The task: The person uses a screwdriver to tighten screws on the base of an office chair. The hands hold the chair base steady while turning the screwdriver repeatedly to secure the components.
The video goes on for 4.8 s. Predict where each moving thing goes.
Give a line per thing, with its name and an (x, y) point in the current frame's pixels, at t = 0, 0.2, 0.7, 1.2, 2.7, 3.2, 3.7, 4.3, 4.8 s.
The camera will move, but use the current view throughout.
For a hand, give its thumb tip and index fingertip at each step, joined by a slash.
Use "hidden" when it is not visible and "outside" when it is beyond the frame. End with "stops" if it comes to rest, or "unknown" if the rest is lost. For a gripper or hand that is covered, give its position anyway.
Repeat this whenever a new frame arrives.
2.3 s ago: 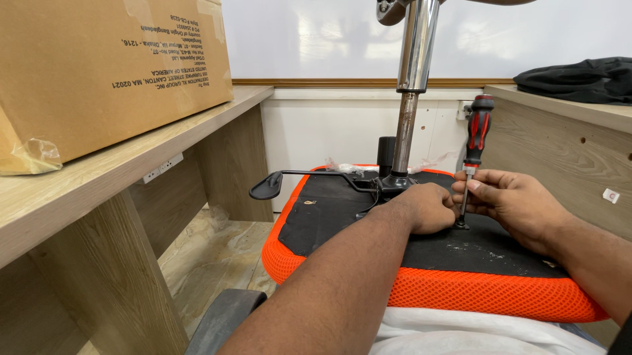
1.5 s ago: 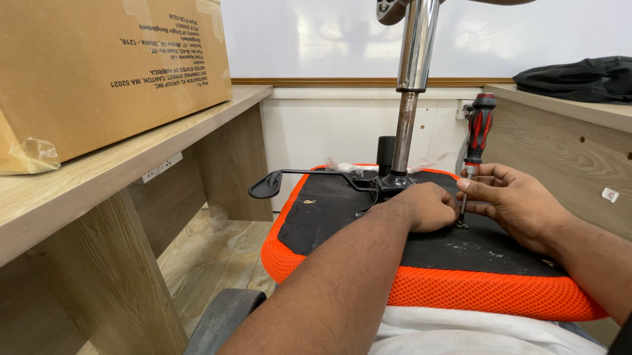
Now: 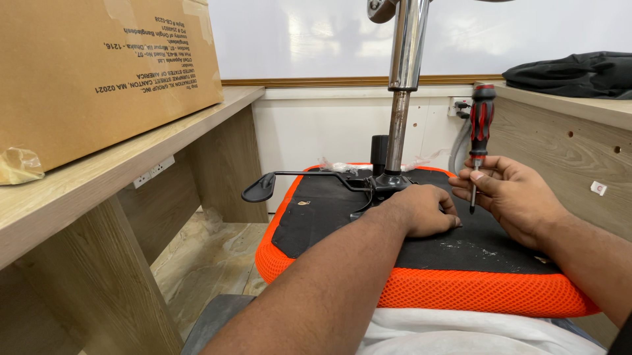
red and black screwdriver: (480, 138) (483, 140) (479, 144) (483, 143) (468, 143) (472, 142) (468, 148) (473, 145) (463, 144)
left hand: (461, 227)/(451, 220) (464, 228)/(440, 223) (466, 228)/(443, 218) (468, 230)/(457, 219) (437, 217)/(447, 209) (438, 216)/(449, 215) (435, 218)/(447, 214) (444, 221)/(451, 217) (446, 224)/(452, 217)
right hand: (479, 172)/(470, 167) (476, 171)/(466, 168) (471, 173)/(460, 173) (475, 172)/(465, 170) (459, 176)/(451, 176) (464, 177)/(454, 169) (460, 179)/(446, 174) (466, 178)/(452, 172) (465, 181)/(459, 175)

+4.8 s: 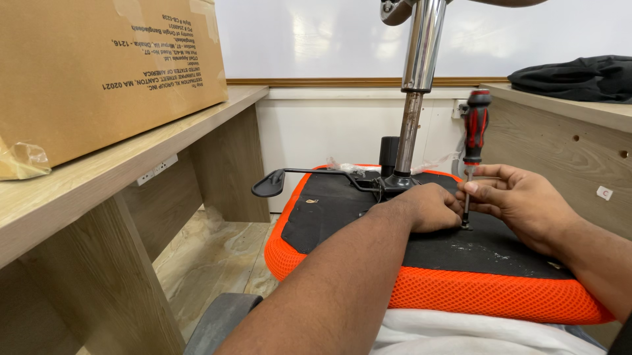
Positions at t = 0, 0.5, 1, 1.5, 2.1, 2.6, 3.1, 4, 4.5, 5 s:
red and black screwdriver: (474, 146) (488, 147) (489, 145) (495, 143) (486, 149) (490, 149) (488, 150) (486, 152) (495, 145) (498, 145)
left hand: (456, 226)/(461, 219) (475, 234)/(455, 223) (473, 231)/(459, 216) (473, 230)/(455, 224) (472, 233)/(454, 221) (470, 229)/(458, 219) (475, 231)/(462, 219) stops
right hand: (476, 183)/(469, 177) (477, 185)/(476, 179) (473, 183)/(466, 179) (483, 179)/(471, 175) (481, 181)/(473, 180) (484, 181)/(478, 176) (482, 183)/(477, 179) (480, 185)/(478, 180) (486, 180)/(484, 174) (489, 179)/(486, 171)

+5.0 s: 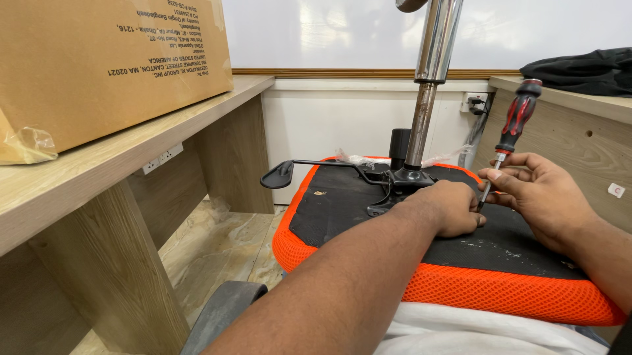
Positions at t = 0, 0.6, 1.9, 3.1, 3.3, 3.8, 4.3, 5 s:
red and black screwdriver: (509, 137) (506, 138) (489, 138) (493, 138) (502, 133) (511, 134) (475, 156) (445, 155)
office chair with orange mesh seat: (410, 192) (411, 192) (408, 190) (409, 191) (409, 191) (409, 191) (415, 192) (449, 207)
left hand: (483, 225)/(470, 221) (479, 228)/(469, 216) (459, 217)/(467, 212) (460, 218)/(467, 213) (477, 226)/(470, 217) (478, 207)/(465, 212) (486, 193)/(466, 205) (437, 191)/(426, 200)
right hand: (498, 172)/(496, 164) (496, 175)/(492, 169) (487, 174)/(475, 170) (490, 176)/(475, 171) (495, 171)/(482, 167) (500, 173)/(489, 169) (485, 188)/(488, 196) (446, 183)/(453, 195)

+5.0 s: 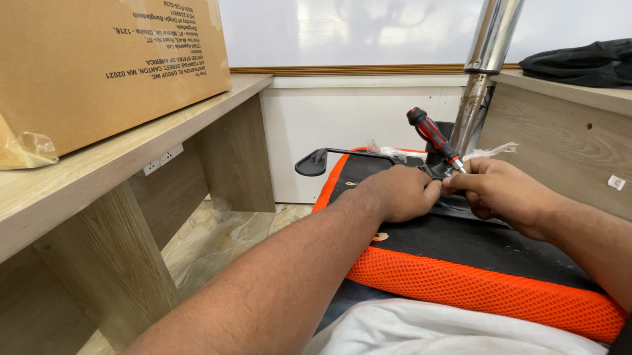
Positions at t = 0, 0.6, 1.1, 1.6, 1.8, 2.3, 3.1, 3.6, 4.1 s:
red and black screwdriver: (444, 149) (450, 146) (455, 150) (462, 150) (463, 150) (463, 152) (468, 122) (456, 125) (469, 127)
office chair with orange mesh seat: (449, 201) (465, 204) (462, 202) (463, 205) (464, 205) (464, 206) (464, 203) stops
left hand: (437, 185)/(426, 195) (449, 203)/(441, 192) (436, 190)/(432, 193) (430, 196)/(427, 197) (436, 199)/(426, 201) (443, 203)/(426, 207) (443, 212)/(422, 207) (441, 210)/(426, 204) (437, 210)/(426, 211)
right hand: (445, 177)/(453, 189) (456, 173)/(455, 187) (459, 176)/(458, 190) (465, 175)/(464, 192) (466, 174)/(467, 191) (479, 173)/(464, 186) (452, 151)/(444, 158) (448, 160)/(440, 162) (449, 164)/(445, 168)

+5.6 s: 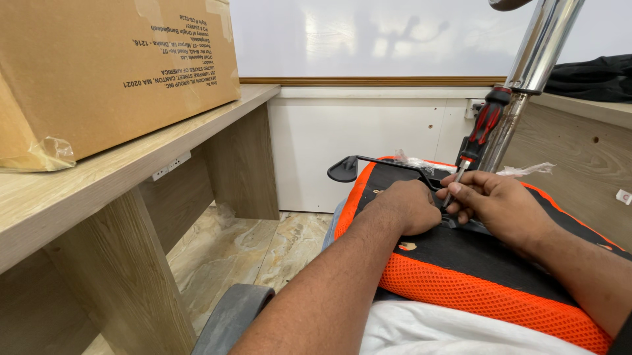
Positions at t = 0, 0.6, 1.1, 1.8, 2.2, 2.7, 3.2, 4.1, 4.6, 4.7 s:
red and black screwdriver: (474, 144) (466, 143) (463, 145) (487, 152) (479, 149) (481, 149) (480, 147) (473, 148) (483, 149) (483, 152)
left hand: (425, 219)/(429, 217) (426, 220)/(427, 211) (425, 221)/(428, 215) (426, 222)/(426, 213) (441, 230)/(430, 213) (440, 226)/(430, 220) stops
right hand: (451, 185)/(441, 186) (443, 188)/(451, 196) (442, 189)/(451, 196) (454, 187)/(440, 186) (445, 190)/(449, 205) (448, 191)/(455, 203) (445, 190)/(453, 202) (447, 191)/(458, 203) (449, 194)/(460, 203) (445, 192)/(450, 200)

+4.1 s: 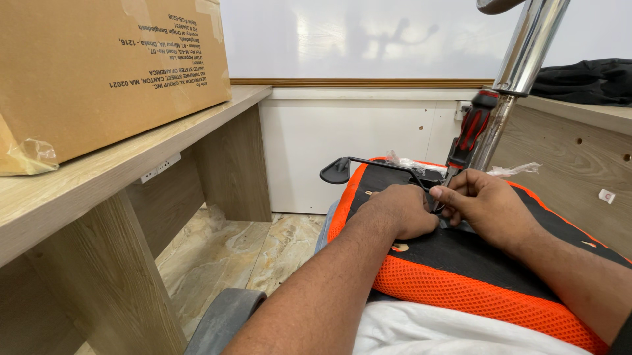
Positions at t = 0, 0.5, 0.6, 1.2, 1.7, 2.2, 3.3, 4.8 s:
red and black screwdriver: (462, 148) (472, 150) (471, 152) (469, 151) (469, 150) (467, 148) (447, 144) (457, 147)
right hand: (437, 191)/(448, 203) (439, 194)/(450, 203) (436, 192)/(440, 200) (442, 189)/(434, 191) (440, 188)/(435, 196) (442, 186)/(433, 188) (434, 190)/(435, 192) (461, 166)/(443, 167)

